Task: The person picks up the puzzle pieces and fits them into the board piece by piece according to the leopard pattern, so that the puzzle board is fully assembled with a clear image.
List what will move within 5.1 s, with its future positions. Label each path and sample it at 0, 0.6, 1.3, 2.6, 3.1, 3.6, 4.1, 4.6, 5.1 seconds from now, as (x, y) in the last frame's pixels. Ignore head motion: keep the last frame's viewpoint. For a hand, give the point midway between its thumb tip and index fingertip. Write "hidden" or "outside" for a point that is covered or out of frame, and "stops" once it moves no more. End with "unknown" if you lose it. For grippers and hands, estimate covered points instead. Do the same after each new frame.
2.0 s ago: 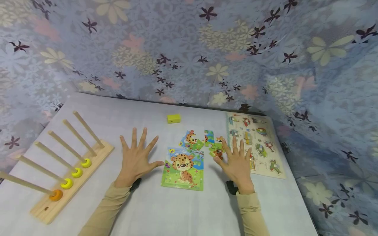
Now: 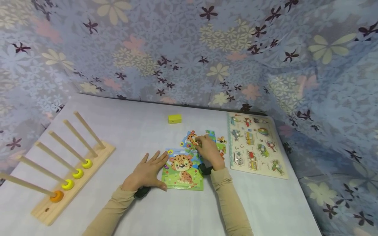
leopard cheek puzzle piece: (194, 141) (194, 141) (189, 147) (175, 163) (171, 167) stops
sun corner puzzle piece: (185, 142) (185, 142) (185, 142) (185, 142) (187, 142) (190, 141) (193, 141) (188, 141) (174, 155)
right hand: (200, 142) (200, 138) (196, 144) (182, 163) (188, 140) (193, 140) (198, 140) (195, 137) (180, 152)

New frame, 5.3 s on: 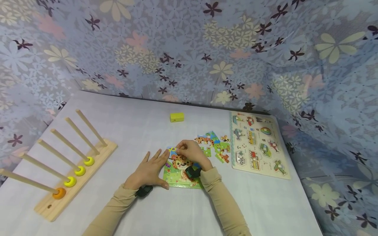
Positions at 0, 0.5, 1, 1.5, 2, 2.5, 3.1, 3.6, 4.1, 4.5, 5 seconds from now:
leopard forehead puzzle piece: (202, 140) (202, 140) (202, 140) (201, 139) (202, 136) (183, 154) stops
right hand: (181, 150) (180, 151) (181, 148) (205, 136) (204, 136) (189, 149) (189, 152) (190, 151) (190, 151) (211, 137) (217, 137)

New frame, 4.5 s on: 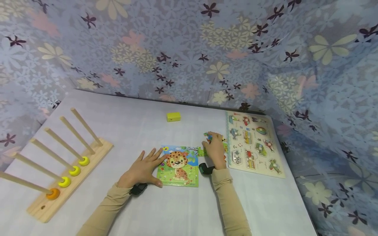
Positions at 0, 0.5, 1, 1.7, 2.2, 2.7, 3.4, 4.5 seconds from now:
blue sky corner puzzle piece: (209, 138) (209, 138) (211, 135) (202, 143) (192, 153) stops
right hand: (208, 136) (213, 137) (213, 135) (207, 138) (199, 148) (197, 151) (208, 142) (229, 146)

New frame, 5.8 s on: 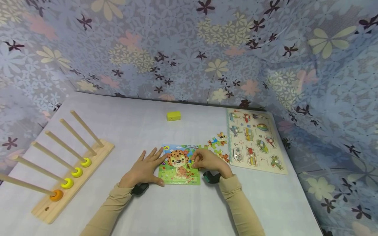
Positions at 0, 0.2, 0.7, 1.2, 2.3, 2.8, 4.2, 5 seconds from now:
green corner puzzle piece: (194, 163) (193, 166) (194, 174) (193, 178) stops
leopard face puzzle piece: (221, 138) (221, 138) (221, 138) hidden (219, 144) (197, 151) (177, 161) (180, 164)
right hand: (197, 164) (195, 167) (195, 166) (219, 139) (219, 143) (202, 143) (185, 160) (189, 168)

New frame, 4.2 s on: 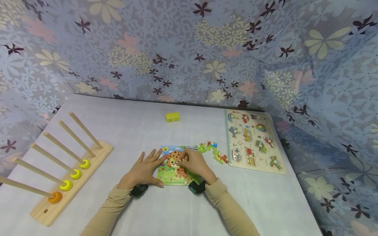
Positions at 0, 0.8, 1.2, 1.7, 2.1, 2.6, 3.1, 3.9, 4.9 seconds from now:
green grass corner puzzle piece: (201, 148) (201, 148) (201, 148) (202, 150) (205, 151) (206, 153) (174, 171) (169, 177) (169, 178)
right hand: (184, 160) (188, 169) (190, 166) (204, 146) (209, 150) (212, 150) (183, 167) (174, 173) (219, 144)

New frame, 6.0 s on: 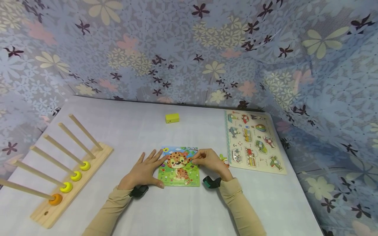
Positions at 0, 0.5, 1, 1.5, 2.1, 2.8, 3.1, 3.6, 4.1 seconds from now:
leopard body puzzle piece: (224, 160) (224, 160) (224, 160) (224, 160) (223, 162) (206, 158) (203, 151) (190, 160) (182, 169)
right hand: (197, 160) (195, 162) (195, 162) (219, 154) (224, 159) (208, 156) (205, 151) (197, 157) (191, 166)

